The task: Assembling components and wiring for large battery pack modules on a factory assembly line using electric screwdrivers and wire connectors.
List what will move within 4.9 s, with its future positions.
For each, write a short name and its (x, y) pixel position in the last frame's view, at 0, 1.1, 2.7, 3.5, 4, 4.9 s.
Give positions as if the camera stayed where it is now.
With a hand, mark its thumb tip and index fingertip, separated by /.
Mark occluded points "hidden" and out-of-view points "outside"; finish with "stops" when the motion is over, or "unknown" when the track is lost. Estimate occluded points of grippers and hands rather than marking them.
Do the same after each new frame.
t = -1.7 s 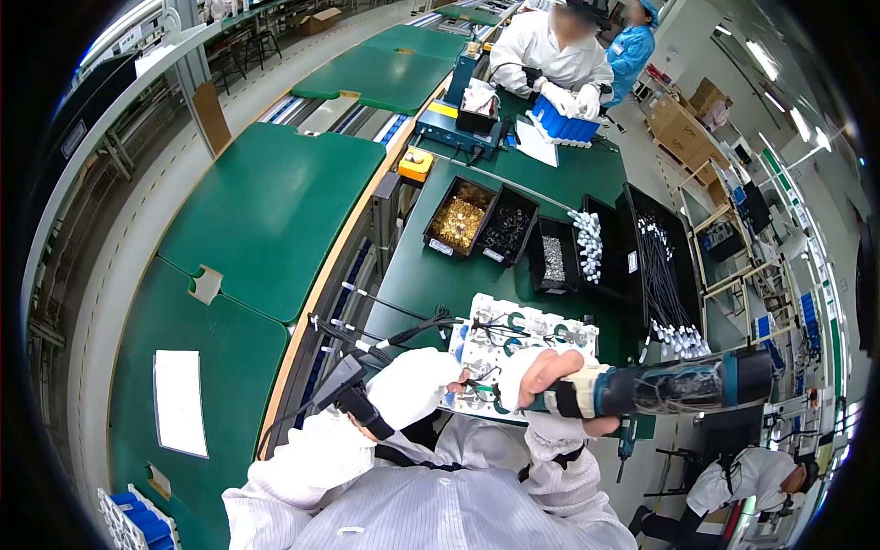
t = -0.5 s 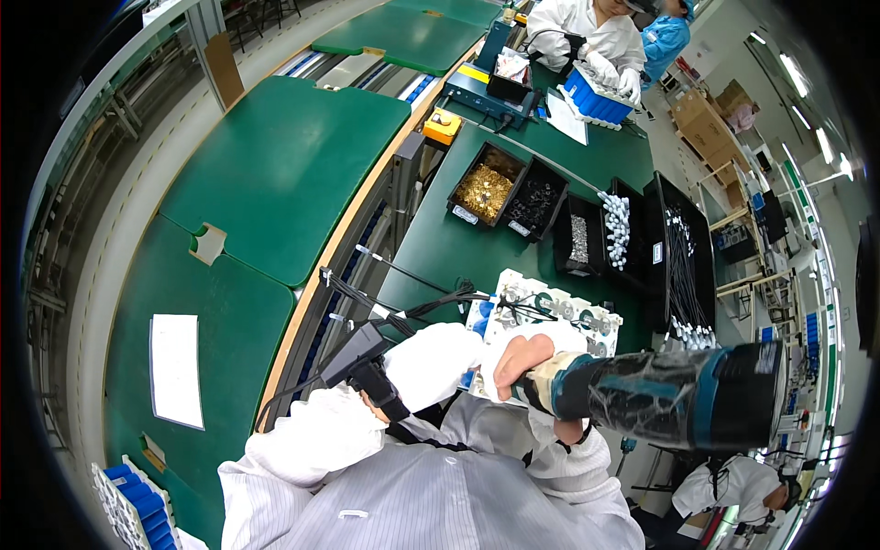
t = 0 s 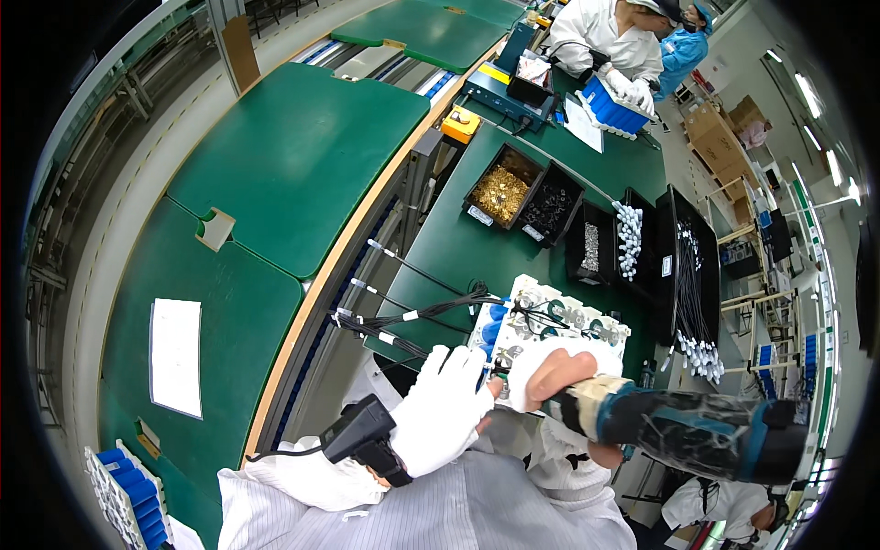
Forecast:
teal electric screwdriver with beige tape and green tip: (667, 426) (675, 418) (637, 404) (627, 384) stops
left hand: (483, 415)/(495, 379) (491, 397)/(500, 372) (465, 421)/(453, 423) (492, 470)/(466, 462) (471, 422)/(468, 435) (448, 366)/(451, 356)
right hand: (609, 479)/(544, 399) (620, 468)/(555, 379) (618, 442)/(627, 438) (478, 479)/(474, 454) (407, 493)/(395, 487) (548, 420)/(564, 411)

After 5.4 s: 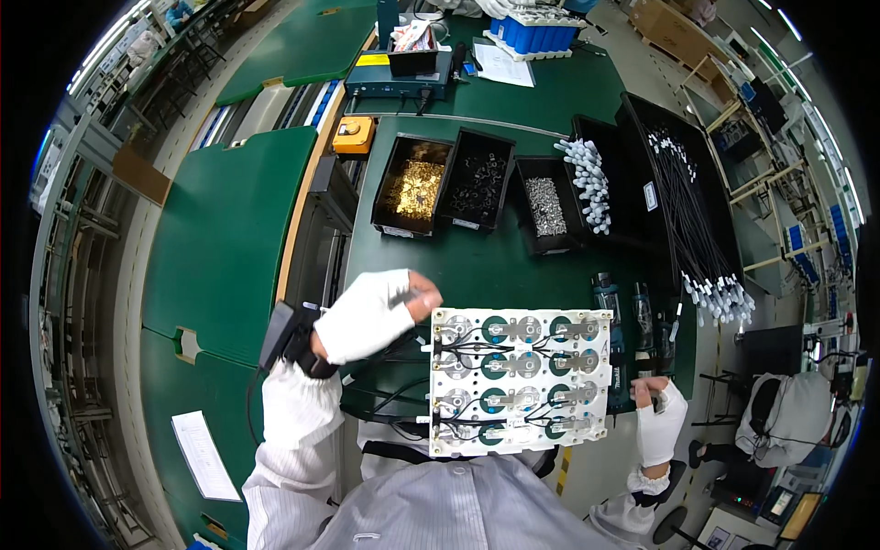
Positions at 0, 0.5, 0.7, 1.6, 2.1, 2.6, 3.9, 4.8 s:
blue and white battery module with black cables: (520, 381) (514, 381) (504, 384) (492, 360) (521, 379) (507, 310) outside outside
left hand: (432, 304)/(431, 295) (434, 429)/(420, 416) (422, 470)/(414, 449) (415, 412)/(406, 392) (427, 432)/(421, 413) (455, 387)/(425, 362) outside outside
right hand: (637, 384)/(638, 382) (613, 395)/(606, 386) (579, 425)/(578, 402) (539, 407)/(553, 375) (568, 396)/(590, 374) (569, 290)/(581, 307) outside outside

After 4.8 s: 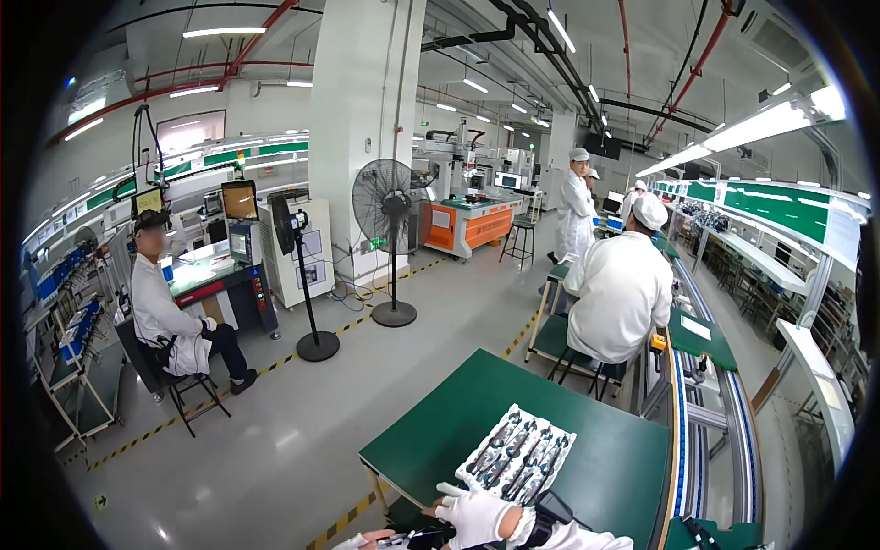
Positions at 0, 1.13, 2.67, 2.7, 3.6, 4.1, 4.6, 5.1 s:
white paper sheet in clear sleeve: hidden hidden (491, 478) (489, 478) (466, 484) (287, 513) (488, 488) (469, 504)
right hand: (444, 538)/(439, 507) (414, 538)/(382, 517) (574, 376)/(574, 379) (565, 390)/(565, 388) (506, 445)/(506, 445) (455, 485)/(455, 484) (557, 380)/(561, 373) outside

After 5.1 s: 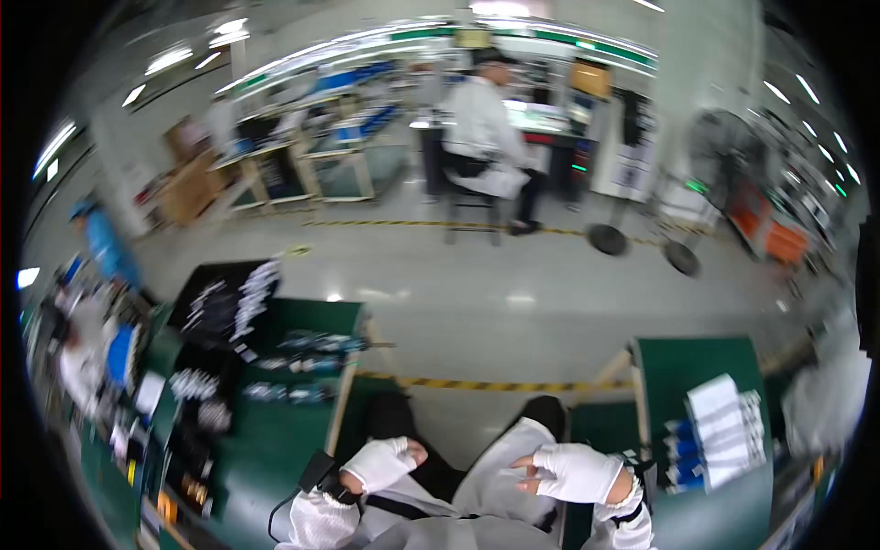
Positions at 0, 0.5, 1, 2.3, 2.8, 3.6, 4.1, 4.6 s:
left hand: (413, 456)/(413, 454) (190, 520)/(178, 520) (177, 513)/(171, 512) outside outside outside outside outside
right hand: (523, 490)/(525, 468) (464, 442)/(463, 437) (438, 410)/(440, 407) outside outside outside outside outside

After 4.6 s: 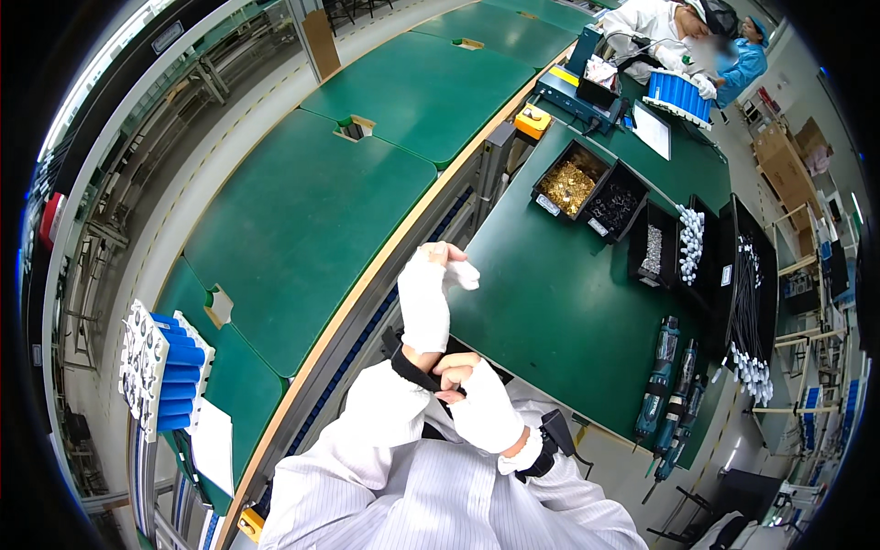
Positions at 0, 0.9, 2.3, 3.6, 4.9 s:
left hand: (439, 247)/(458, 257) (495, 293)/(502, 309) (491, 290)/(483, 295) (548, 336)/(538, 352) (574, 448)/(560, 461)
right hand: (438, 393)/(445, 384) (440, 426)/(420, 414) (443, 351)/(435, 349) (447, 364)/(445, 357) (505, 413)/(500, 408)

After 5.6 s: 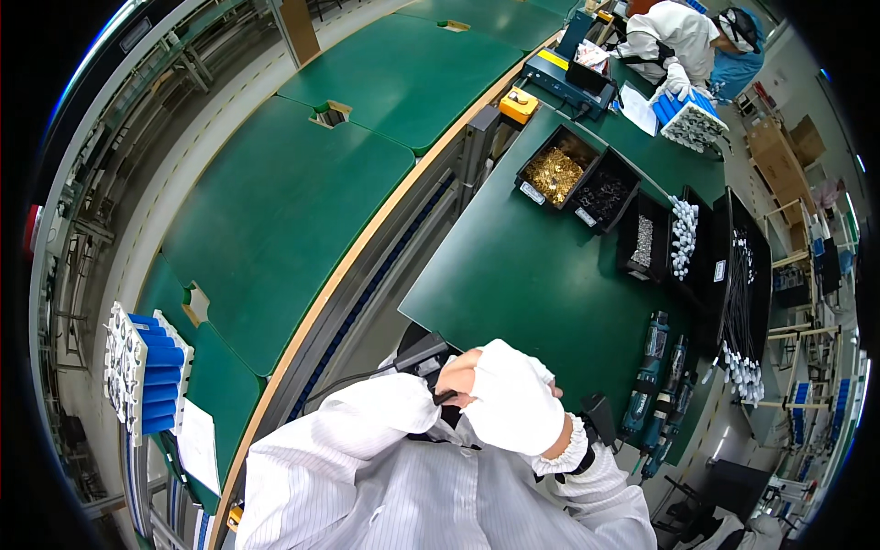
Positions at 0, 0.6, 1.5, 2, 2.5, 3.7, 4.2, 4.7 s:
teal electric screwdriver with black band: (646, 375) (646, 375) (646, 375) (646, 375) (646, 375) (646, 375) (638, 394) (757, 344)
blue and white battery module with black cables: (144, 373) (144, 373) (118, 386) (132, 399) hidden (557, 314) (556, 328) (556, 328)
left hand: (546, 370)/(538, 387) (491, 276)/(501, 299) (153, 351)/(139, 358) (182, 396)/(171, 409) (126, 328)/(133, 327) (486, 254)/(480, 257) (424, 301)/(410, 291) (448, 247)/(443, 247)
right hand: (457, 404)/(444, 393) (442, 424)/(418, 399) (370, 383)/(372, 382) (240, 406)/(253, 399) (187, 368)/(188, 358) (619, 337)/(600, 353) (624, 414)/(618, 411) (750, 370)/(706, 314)

